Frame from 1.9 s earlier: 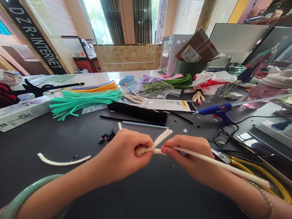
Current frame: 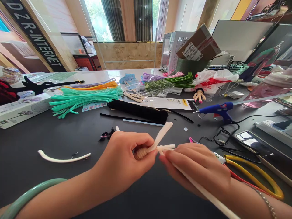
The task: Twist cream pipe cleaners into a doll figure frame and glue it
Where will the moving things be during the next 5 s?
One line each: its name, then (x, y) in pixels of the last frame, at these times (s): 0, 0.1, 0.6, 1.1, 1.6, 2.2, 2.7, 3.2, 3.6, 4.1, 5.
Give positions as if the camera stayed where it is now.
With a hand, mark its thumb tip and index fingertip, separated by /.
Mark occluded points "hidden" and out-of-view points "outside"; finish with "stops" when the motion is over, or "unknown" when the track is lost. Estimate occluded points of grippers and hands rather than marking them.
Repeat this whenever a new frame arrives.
cream pipe cleaner doll frame: (147, 151) (147, 152) (153, 148) (146, 138) (146, 144) (150, 151) (148, 148) (160, 154) (157, 150) (149, 138) (158, 150)
left hand: (154, 151)/(147, 165) (154, 153)/(149, 167) (162, 154)/(159, 158) (155, 140)/(151, 143) (150, 143)/(148, 154) (161, 161)/(157, 164) (151, 130)/(152, 142) (158, 154)/(159, 160) (159, 151)/(160, 156) (155, 138)/(155, 145) (152, 147)/(154, 159)
right hand: (164, 157)/(166, 171) (166, 155)/(165, 164) (165, 145)/(166, 147) (157, 152)/(158, 157) (170, 146)/(165, 154) (165, 151)/(165, 158) (163, 141)/(167, 148) (161, 147)/(163, 150) (162, 144)/(164, 147) (156, 147)/(162, 151) (158, 145)/(162, 147)

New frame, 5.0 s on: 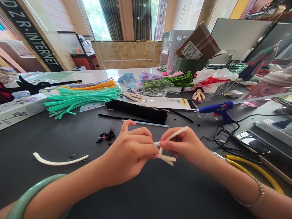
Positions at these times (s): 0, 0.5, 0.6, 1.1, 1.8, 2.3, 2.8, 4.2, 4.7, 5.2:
cream pipe cleaner doll frame: (158, 152) (156, 142) (154, 139) (153, 141) (156, 147) (144, 129) (135, 132) (137, 129) (133, 127) (135, 130)
left hand: (152, 149)/(154, 162) (150, 140)/(153, 149) (148, 136)/(150, 146) (145, 139)/(148, 146) (150, 142)/(150, 148) (149, 135)/(137, 137) (158, 139)/(159, 152) (152, 134)/(152, 142) (147, 130)/(146, 136) (150, 134)/(149, 140)
right hand: (157, 147)/(162, 148) (158, 143)/(161, 144) (157, 142)/(160, 145) (157, 150)/(158, 157) (158, 143)/(162, 147) (162, 140)/(162, 143) (160, 150)/(161, 155) (159, 138)/(160, 144) (156, 151)/(161, 156) (163, 153)/(156, 156)

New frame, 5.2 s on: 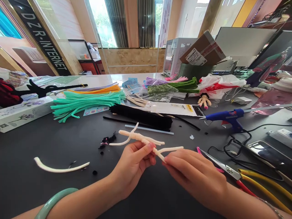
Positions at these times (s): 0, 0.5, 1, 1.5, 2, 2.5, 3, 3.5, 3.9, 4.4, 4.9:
cream pipe cleaner doll frame: (141, 138) (141, 140) (143, 136) (146, 133) (145, 133) (145, 135) (146, 133) (145, 134) (147, 132) (142, 135) (140, 136)
left hand: (156, 143)/(155, 150) (163, 149)/(164, 163) (166, 161)/(168, 171) (166, 164)/(169, 173) (164, 161)/(167, 171) (165, 158)/(162, 168) (166, 161)/(162, 167) (166, 164)/(162, 171) (165, 164)/(163, 173) (163, 161)/(163, 169) (158, 151)/(157, 154)
right hand: (171, 166)/(163, 168) (185, 178)/(164, 167) (176, 174)/(162, 168) (175, 175)/(164, 177) (181, 175)/(162, 176) (169, 165)/(161, 175) (168, 164)/(160, 171) (171, 164)/(161, 171) (170, 162)/(163, 171) (173, 164)/(162, 172) (170, 162)/(164, 167)

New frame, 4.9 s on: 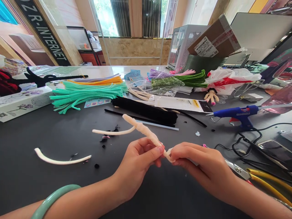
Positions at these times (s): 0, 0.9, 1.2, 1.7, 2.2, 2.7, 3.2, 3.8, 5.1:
cream pipe cleaner doll frame: (145, 131) (139, 141) (137, 148) (137, 142) (140, 137) (138, 149) (138, 149) (138, 150) (141, 151)
left hand: (166, 147)/(164, 151) (167, 146)/(166, 149) (160, 148)/(162, 154) (160, 148)/(160, 151) (166, 149)/(161, 150) (170, 157)/(166, 159) (167, 158)/(165, 160) (167, 162)/(169, 165) (171, 157)/(168, 159)
right hand: (178, 159)/(172, 165) (165, 159)/(170, 175) (167, 166)/(178, 179) (169, 166)/(179, 182) (172, 157)/(167, 161) (181, 164)/(173, 168) (176, 162)/(173, 166) (175, 168)/(175, 170) (174, 161)/(176, 165)

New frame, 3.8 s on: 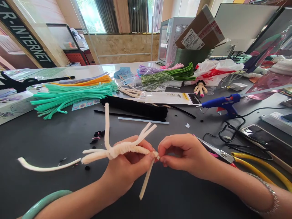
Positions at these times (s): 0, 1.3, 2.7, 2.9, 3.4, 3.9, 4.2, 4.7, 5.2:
cream pipe cleaner doll frame: (124, 148) (127, 149) (153, 143) (153, 146) (146, 144) (153, 149) (152, 145) (145, 147) (153, 151)
left hand: (153, 157)/(154, 159) (156, 151)/(154, 153) (146, 140)/(149, 149) (145, 143)/(147, 153) (154, 148)/(149, 165) (154, 145)/(160, 156) (147, 142)/(148, 156) (145, 151)/(143, 167) (158, 151)/(157, 168)
right hand: (161, 161)/(161, 163) (160, 154)/(162, 158) (162, 157)/(164, 170) (165, 162)/(159, 169) (170, 150)/(166, 158) (161, 149)/(170, 165) (163, 155)/(162, 166) (164, 151)/(167, 159) (162, 148)/(165, 159)

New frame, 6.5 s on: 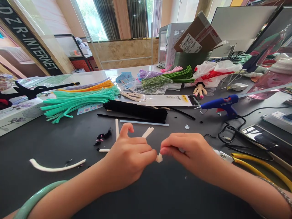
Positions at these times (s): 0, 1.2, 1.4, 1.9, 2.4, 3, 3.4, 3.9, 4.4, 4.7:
cream pipe cleaner doll frame: (151, 152) (139, 147) (140, 148) (142, 148) (151, 155) (152, 157) (152, 155) (147, 155) stops
left hand: (145, 149)/(152, 162) (155, 153)/(153, 157) (155, 154)/(153, 162) (150, 154)/(150, 168) (153, 152)/(156, 164) (159, 158)/(155, 164) (148, 155)/(152, 166) (154, 163)/(154, 168) (144, 152)/(152, 157) (145, 152)/(151, 158)
right hand: (161, 147)/(164, 157) (165, 161)/(165, 174) (168, 165)/(172, 177) (161, 155)/(163, 162) (155, 153)/(160, 160) (154, 154)/(160, 161) (151, 157)/(158, 164) (156, 165)/(164, 169) (162, 150)/(157, 154) (163, 154)/(155, 159)

